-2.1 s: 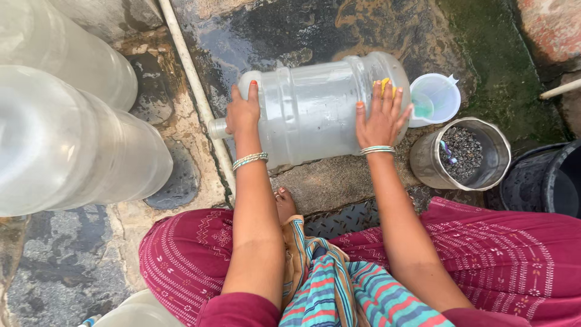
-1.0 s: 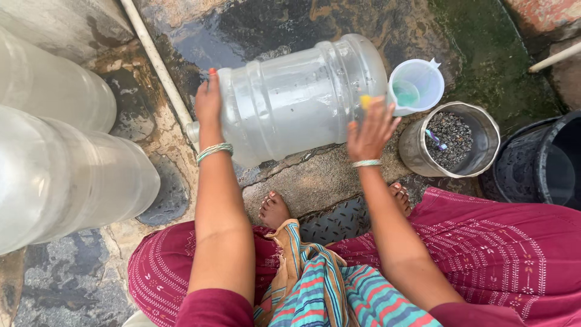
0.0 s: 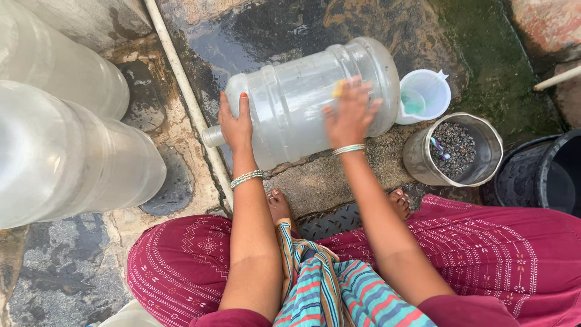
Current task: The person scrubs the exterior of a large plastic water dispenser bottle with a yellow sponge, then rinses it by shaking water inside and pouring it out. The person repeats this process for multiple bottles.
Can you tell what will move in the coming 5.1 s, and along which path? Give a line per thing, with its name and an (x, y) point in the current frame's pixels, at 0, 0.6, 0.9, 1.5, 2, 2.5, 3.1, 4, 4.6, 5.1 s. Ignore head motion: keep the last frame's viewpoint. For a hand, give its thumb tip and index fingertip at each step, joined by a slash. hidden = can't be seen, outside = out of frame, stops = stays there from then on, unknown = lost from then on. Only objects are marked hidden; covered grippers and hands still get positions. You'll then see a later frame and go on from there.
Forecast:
large clear plastic water bottle: (307, 102) (312, 103) (310, 101) (311, 104) (297, 103) (277, 99) (279, 86) (277, 90) (277, 93) (288, 114)
yellow sponge: (340, 89) (274, 68) (274, 111) (328, 90) (387, 79) (347, 95) (342, 79) (335, 55) (333, 111) (339, 84)
left hand: (244, 96)/(221, 93) (248, 97)/(227, 90) (243, 95)/(226, 90) (244, 96)/(226, 92) (300, 94)/(296, 78) (328, 75)/(323, 55) (326, 76)/(323, 54) (327, 82)/(324, 58) (324, 70)/(319, 52) (254, 101)/(223, 87)
right hand: (320, 110)/(340, 84) (274, 78)/(281, 66) (263, 139)/(260, 111) (316, 112)/(334, 82) (358, 96)/(394, 77) (338, 120)/(346, 96) (402, 115)/(407, 110) (344, 72)/(340, 61) (330, 142)/(332, 111) (323, 112)/(344, 82)

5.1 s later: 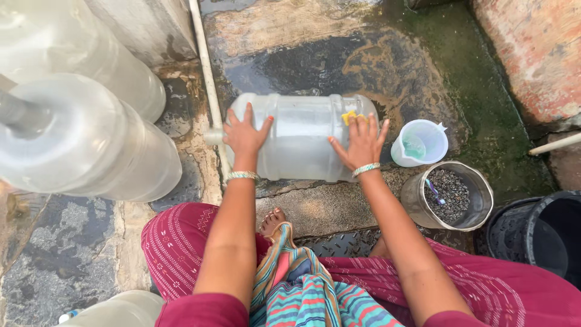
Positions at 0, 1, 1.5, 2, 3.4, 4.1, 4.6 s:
large clear plastic water bottle: (301, 136) (315, 142) (315, 134) (316, 132) (322, 127) (320, 128) (321, 123)
yellow sponge: (350, 117) (268, 118) (329, 122) (367, 129) (286, 125) (343, 122) (302, 144)
left hand: (273, 119)/(249, 103) (268, 141)/(261, 128) (266, 126)/(260, 112) (263, 127)/(258, 107) (271, 122)/(242, 125) (273, 115)/(244, 120) (270, 111)/(243, 118)
right hand: (333, 139)/(355, 117) (265, 134)/(276, 114) (302, 143)/(328, 121) (334, 147)/(364, 130) (281, 154)/(293, 125) (318, 145)/(337, 124) (292, 170)/(301, 144)

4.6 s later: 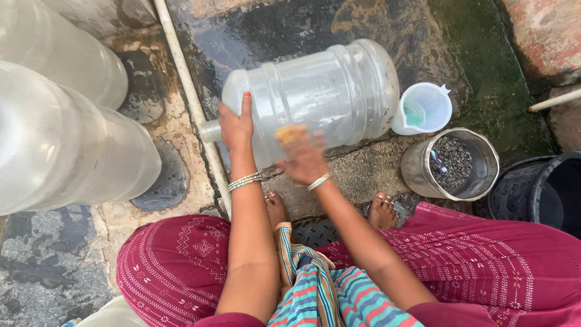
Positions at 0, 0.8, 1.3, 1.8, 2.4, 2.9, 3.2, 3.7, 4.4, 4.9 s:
large clear plastic water bottle: (307, 103) (307, 114) (309, 112) (309, 110) (311, 128) (334, 60) (342, 129) (356, 49) (352, 130) (487, 48)
yellow sponge: (290, 134) (367, 80) (377, 100) (361, 109) (367, 147) (372, 177) stops
left hand: (248, 95)/(218, 104) (249, 109)/(221, 98) (250, 103)/(227, 94) (248, 98)/(225, 90) (199, 141)/(202, 151) outside (50, 107)/(36, 86) (73, 82)/(116, 76) (199, 94)/(209, 120) (136, 70)/(139, 66)
right hand: (280, 159)/(287, 130) (343, 92)/(372, 77) (343, 120)/(373, 99) (332, 133)/(360, 115) (383, 93)/(397, 97) (531, 105)/(459, 73) (533, 124)/(476, 102) outside (467, 101)/(470, 118) outside

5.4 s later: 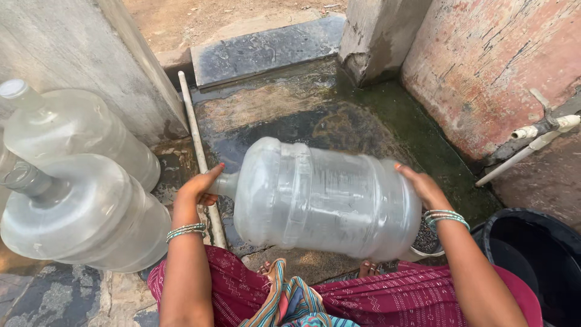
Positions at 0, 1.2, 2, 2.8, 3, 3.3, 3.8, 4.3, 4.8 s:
large clear plastic water bottle: (322, 200) (331, 142) (323, 181) (365, 113) (331, 178) (317, 192) (374, 128) (316, 214) (370, 128)
left hand: (221, 163)/(220, 185) (208, 152)/(206, 147) (209, 153)/(209, 160) (188, 126)/(200, 122) (216, 145)/(218, 154) (213, 151)/(208, 160) (170, 148)/(172, 143) (218, 159)/(211, 174) (180, 142)/(183, 137)
right hand: (401, 165)/(401, 177) (436, 147)/(432, 145) (411, 153)/(408, 156) (543, 147)/(510, 114) (431, 164)/(424, 164) (397, 172)/(397, 180) (534, 158)/(492, 128) (392, 187)/(391, 196) (500, 154)/(463, 130)

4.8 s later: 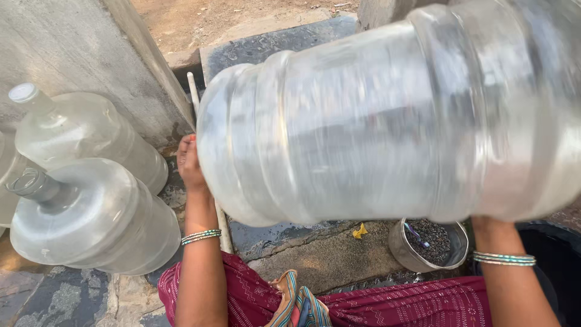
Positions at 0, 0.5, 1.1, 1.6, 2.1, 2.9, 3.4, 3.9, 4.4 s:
large clear plastic water bottle: (386, 123) (316, 196) (382, 124) (330, 180) (362, 107) (332, 201) (392, 125) (334, 194) (379, 99)
left hand: (189, 135)/(192, 130) (208, 144)/(209, 156) (187, 135)/(195, 133) (213, 139)/(215, 151) (186, 141)/(190, 131) (234, 154)/(232, 170) (204, 138)/(207, 134) (224, 151)/(227, 164) (199, 144)/(202, 134)
right hand: (530, 152)/(488, 125) (407, 184)/(403, 187) (528, 161)/(490, 145) (426, 170)/(416, 174) (527, 161)/(491, 137) (414, 174)/(411, 176) (517, 150)/(489, 126) (423, 174)/(420, 180) (544, 151)/(509, 131)

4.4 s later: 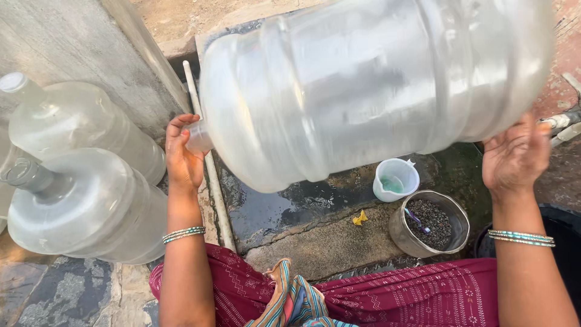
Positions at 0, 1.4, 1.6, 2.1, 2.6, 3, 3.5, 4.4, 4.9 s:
large clear plastic water bottle: (368, 84) (367, 125) (347, 113) (337, 167) (348, 114) (319, 189) (354, 91) (328, 164) (340, 122)
left hand: (188, 133)/(190, 124) (181, 132)/(198, 124) (187, 122)/(208, 128) (226, 140)/(221, 147) (182, 127)/(185, 131) (212, 136)/(209, 150) (182, 130)/(186, 126) (211, 137)/(211, 145) (165, 130)/(178, 128)
right hand: (531, 132)/(498, 113) (504, 155)/(484, 129) (484, 139)/(459, 124) (429, 149)/(426, 151) (504, 145)/(468, 119) (415, 163)/(403, 170) (516, 150)/(495, 111) (421, 164)/(423, 164) (489, 152)/(462, 128)

